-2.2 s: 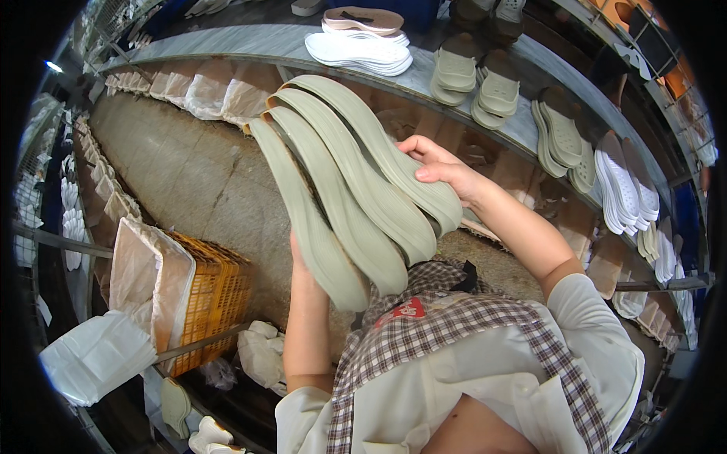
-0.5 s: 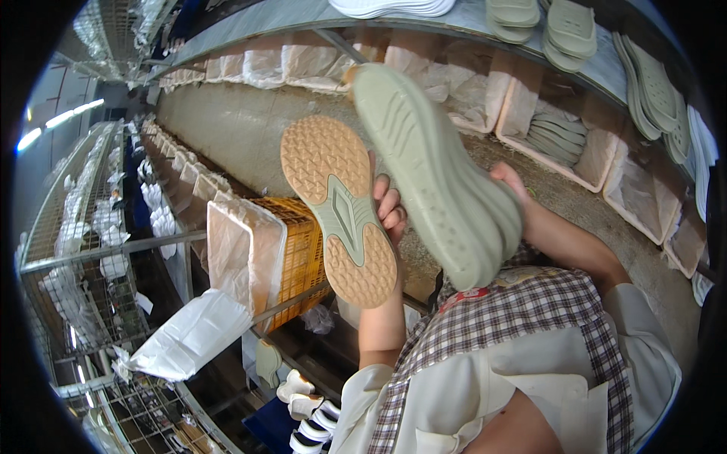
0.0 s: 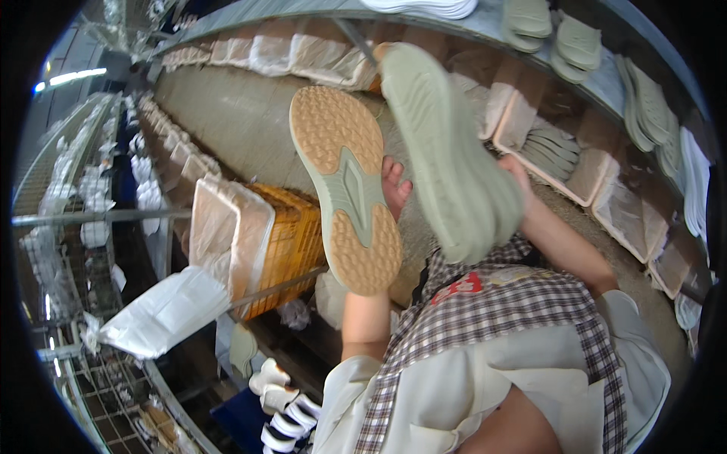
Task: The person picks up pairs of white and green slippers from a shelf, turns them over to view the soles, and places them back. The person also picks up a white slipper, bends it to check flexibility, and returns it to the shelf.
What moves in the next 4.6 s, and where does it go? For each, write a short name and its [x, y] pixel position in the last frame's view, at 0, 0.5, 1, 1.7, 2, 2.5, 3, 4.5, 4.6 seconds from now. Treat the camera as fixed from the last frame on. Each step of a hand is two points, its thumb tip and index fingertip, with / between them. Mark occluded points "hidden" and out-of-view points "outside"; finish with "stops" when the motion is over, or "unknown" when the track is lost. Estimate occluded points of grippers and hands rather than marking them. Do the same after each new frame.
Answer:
stack of green shoe soles: [420, 170] [444, 191] [497, 192] [531, 181] [550, 194] [543, 209] [574, 125] [550, 142] [550, 142]
single green shoe sole: [647, 100] [647, 100] [647, 100] [658, 150] [548, 198] [533, 216] [556, 119] hidden hidden
left hand: [354, 165]/[385, 135] [425, 166]/[435, 151] [504, 162]/[520, 176] [550, 160]/[554, 180] [543, 149]/[541, 159] [551, 176]/[550, 166] [585, 108]/[590, 90] [610, 74]/[622, 52] [607, 29]/[607, 8]
right hand: [497, 164]/[455, 156] [478, 184]/[460, 167] [541, 193]/[550, 174] [669, 185]/[669, 165] [563, 231]/[591, 222] [540, 234]/[552, 247] [553, 120]/[558, 129] [504, 203]/[507, 199] [504, 204]/[507, 201]

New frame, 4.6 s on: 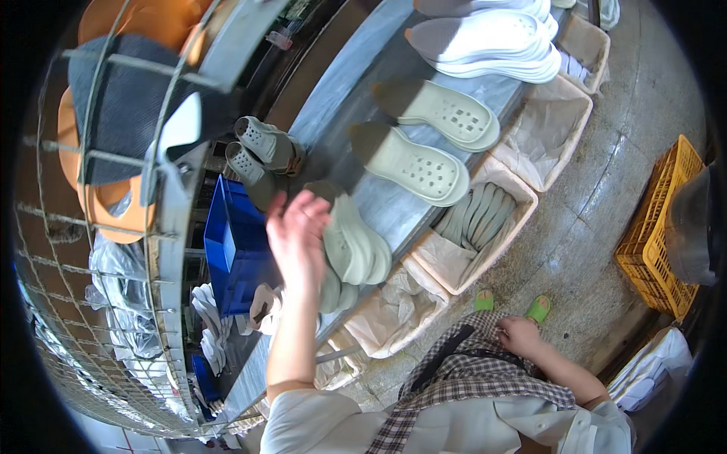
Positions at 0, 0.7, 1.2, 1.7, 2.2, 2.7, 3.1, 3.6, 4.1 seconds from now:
stack of green shoe soles: [270, 145] [273, 140] [280, 208] [456, 441] [420, 433] [418, 420] [423, 423] [410, 434] [409, 428]
left hand: [321, 228]/[302, 202] [275, 146]/[284, 144] [265, 263]/[291, 250] [407, 444]/[431, 421] [408, 408]/[427, 400] [425, 394]/[439, 394] [425, 398]/[439, 397] [402, 416]/[423, 400] [401, 404]/[421, 391]
right hand: [501, 334]/[500, 327] [476, 358]/[482, 353] [458, 347]/[471, 324] outside/[501, 422] outside/[445, 422] [454, 433]/[428, 421] [450, 438]/[434, 419] outside/[456, 442] outside/[460, 448]

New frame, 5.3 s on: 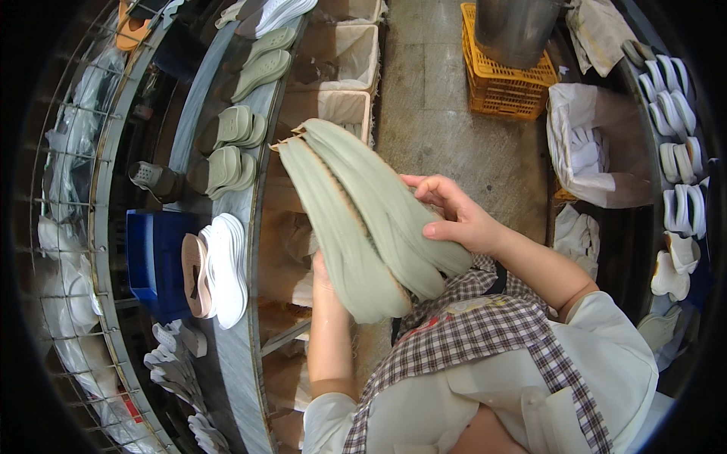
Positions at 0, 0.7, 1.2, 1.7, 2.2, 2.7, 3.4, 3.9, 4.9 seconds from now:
stack of green shoe soles: [366, 221] [348, 231] [368, 223] [377, 219] [375, 216] [376, 220] [395, 199] [403, 204] [308, 255]
left hand: [333, 227]/[355, 216] [325, 228]/[351, 213] [306, 230]/[332, 214] [306, 228]/[316, 216] [301, 227]/[317, 192] [343, 210]/[328, 194] [249, 115]/[223, 89] [430, 257]/[407, 190] [310, 273]/[288, 275]
right hand: [425, 231]/[412, 189] [430, 206]/[384, 192] [433, 205]/[393, 188] [444, 198]/[408, 200] [439, 196]/[401, 199] [415, 205]/[390, 189] [431, 166]/[398, 179] [426, 165]/[402, 190] [465, 252]/[469, 256]

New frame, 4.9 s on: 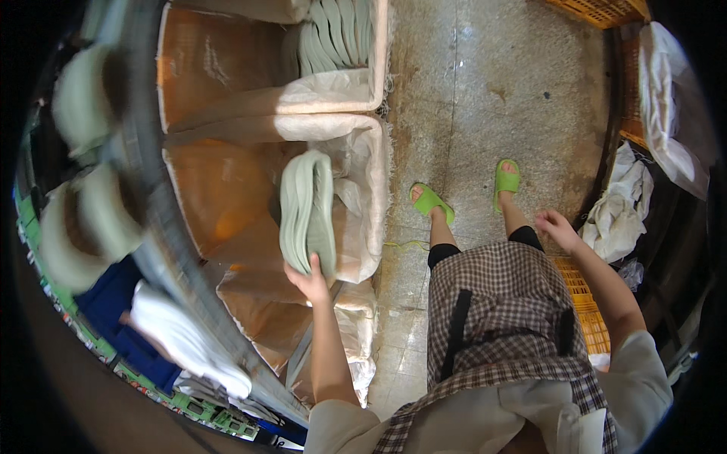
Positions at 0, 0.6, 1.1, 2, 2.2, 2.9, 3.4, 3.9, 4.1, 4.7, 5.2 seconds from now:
stack of green shoe soles: [308, 216] [345, 149] [347, 160] stops
stack of green shoe soles: hidden hidden hidden [71, 234] [84, 214] hidden hidden outside [475, 448] [483, 397] outside
left hand: [316, 255]/[287, 257] [367, 187]/[343, 180] [361, 165]/[337, 155] [89, 242]/[103, 233] [101, 220]/[118, 211] [69, 338]/[63, 307] outside/[445, 401] outside/[402, 392] [387, 389]/[431, 343] [416, 300]/[455, 274] [415, 442]/[438, 366]
right hand: [538, 220]/[541, 223] [541, 224]/[540, 226] [517, 217]/[517, 218] [569, 212]/[570, 213] [543, 213]/[543, 213] [503, 165]/[485, 92] unknown

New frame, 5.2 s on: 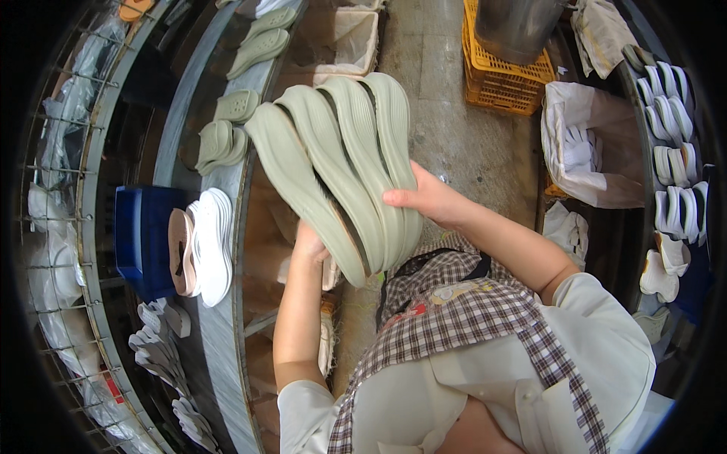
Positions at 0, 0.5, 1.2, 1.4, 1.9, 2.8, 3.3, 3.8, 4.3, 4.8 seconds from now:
stack of green shoe soles: [341, 173] [320, 158] [350, 205] [356, 197] [346, 204] [353, 205] [354, 206] [372, 187] [359, 176] [367, 208]
single green shoe sole: [214, 143] [214, 143] [214, 143] [214, 143] [214, 143] [214, 143] [214, 143] [214, 143] [242, 144] [365, 211]
left hand: [328, 188]/[340, 177] [305, 186]/[325, 169] [326, 196]/[347, 183] [326, 197]/[347, 182] [315, 200]/[339, 182] [294, 204]/[317, 181] [324, 200]/[329, 189] [275, 150]/[227, 150] [287, 217]/[256, 198] [323, 226]/[312, 215]
right hand: [388, 194]/[376, 164] [391, 208]/[385, 131] [406, 196]/[381, 161] [430, 172]/[378, 149] [427, 185]/[365, 168] [425, 191]/[379, 176] [413, 200]/[373, 181] [390, 174]/[370, 179] [387, 160]/[364, 162] [384, 185]/[367, 186]

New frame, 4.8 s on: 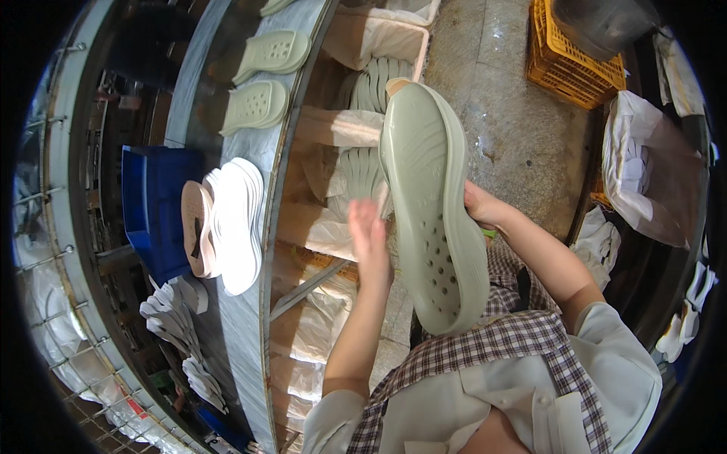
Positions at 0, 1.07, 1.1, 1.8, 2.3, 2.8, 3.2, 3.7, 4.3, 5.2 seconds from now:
stack of green shoe soles: [435, 208] [334, 186] [332, 187] [336, 193] stops
white shoe sole: [193, 294] [193, 294] [193, 294] [193, 294] [193, 294] [193, 294] [193, 294] [193, 294] [195, 274] [199, 269]
left hand: [380, 223]/[364, 203] [317, 181]/[302, 178] [317, 184]/[302, 183] [332, 193]/[310, 188] [343, 205]/[318, 188] [391, 242]/[379, 222] [393, 313]/[382, 295] [372, 375]/[359, 365] [365, 392]/[354, 387] [344, 389]/[334, 380]
right hand: [468, 193]/[432, 173] [347, 210]/[347, 204] [350, 214]/[349, 207] [355, 216]/[358, 212] [366, 249]/[360, 241] [459, 275]/[455, 269] [451, 260]/[448, 257] [285, 330]/[282, 321] [203, 278]/[212, 258] [240, 269]/[250, 245]

